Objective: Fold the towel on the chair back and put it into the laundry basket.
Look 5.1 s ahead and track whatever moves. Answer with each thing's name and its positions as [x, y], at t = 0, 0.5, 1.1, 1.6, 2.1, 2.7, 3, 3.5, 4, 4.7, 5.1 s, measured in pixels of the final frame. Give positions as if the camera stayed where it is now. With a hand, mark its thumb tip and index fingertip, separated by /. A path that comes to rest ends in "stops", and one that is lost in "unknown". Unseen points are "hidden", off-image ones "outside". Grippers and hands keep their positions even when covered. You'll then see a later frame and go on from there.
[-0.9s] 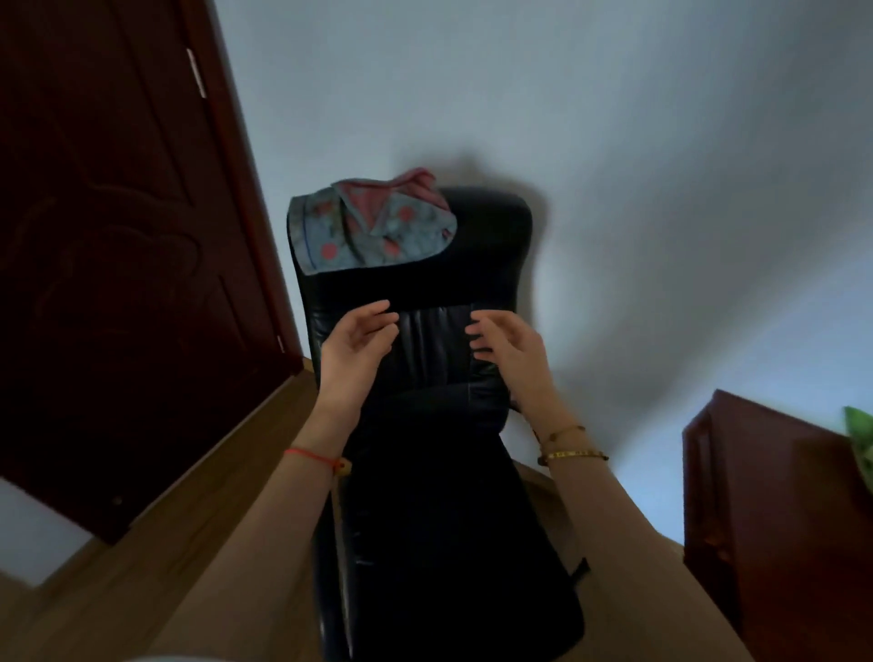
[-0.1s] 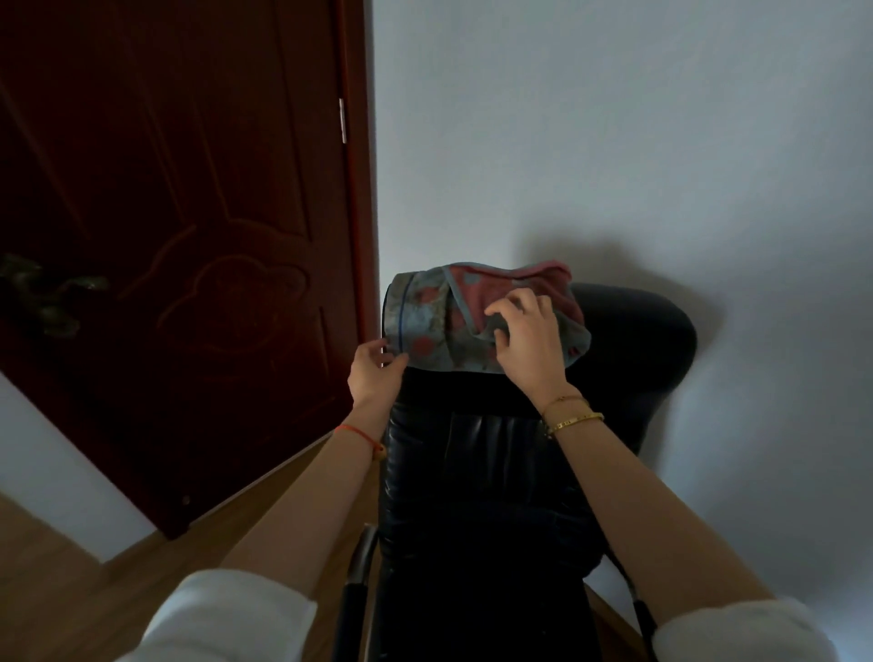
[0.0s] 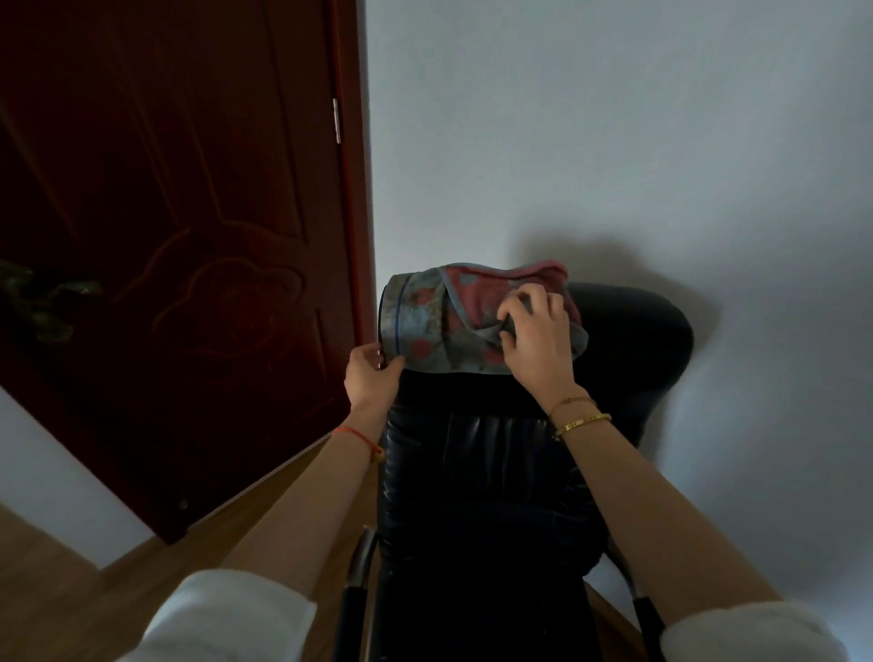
blue and pink polka-dot towel: [477, 318] [493, 336] outside outside hidden hidden hidden hidden hidden hidden hidden
left hand: [401, 356]/[376, 349] [431, 319]/[419, 325] [569, 441]/[547, 454] outside unknown
right hand: [511, 338]/[507, 323] [519, 397]/[531, 392] [602, 512]/[589, 486] outside unknown

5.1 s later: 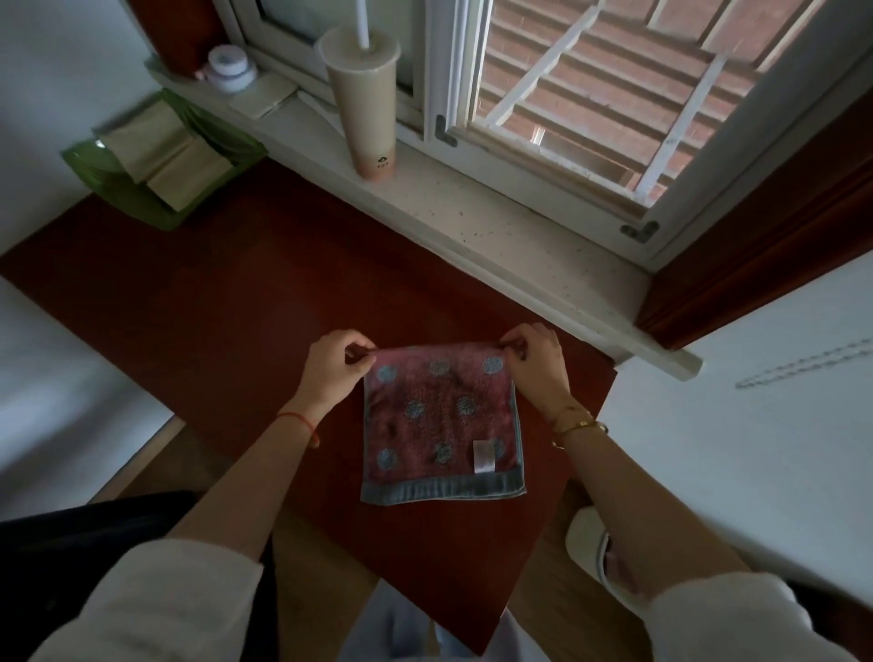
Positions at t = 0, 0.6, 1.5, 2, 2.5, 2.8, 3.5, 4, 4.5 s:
blue and pink polka-dot towel: [442, 420] [446, 462] [442, 470] [443, 462] [470, 533] [473, 501] [470, 503] [500, 502] outside
left hand: [372, 357]/[375, 351] [374, 509]/[377, 504] [385, 481]/[369, 470] [397, 451]/[398, 421] [429, 473]/[444, 442] [443, 464]/[451, 447] [431, 500]/[413, 485] [476, 504]/[458, 486] outside/[752, 631]
right hand: [514, 351]/[503, 344] [531, 495]/[520, 490] [392, 431]/[388, 421] [477, 425]/[476, 405] [519, 457]/[522, 444] [510, 443]/[511, 439] [506, 491]/[517, 484] [524, 509]/[538, 506] outside

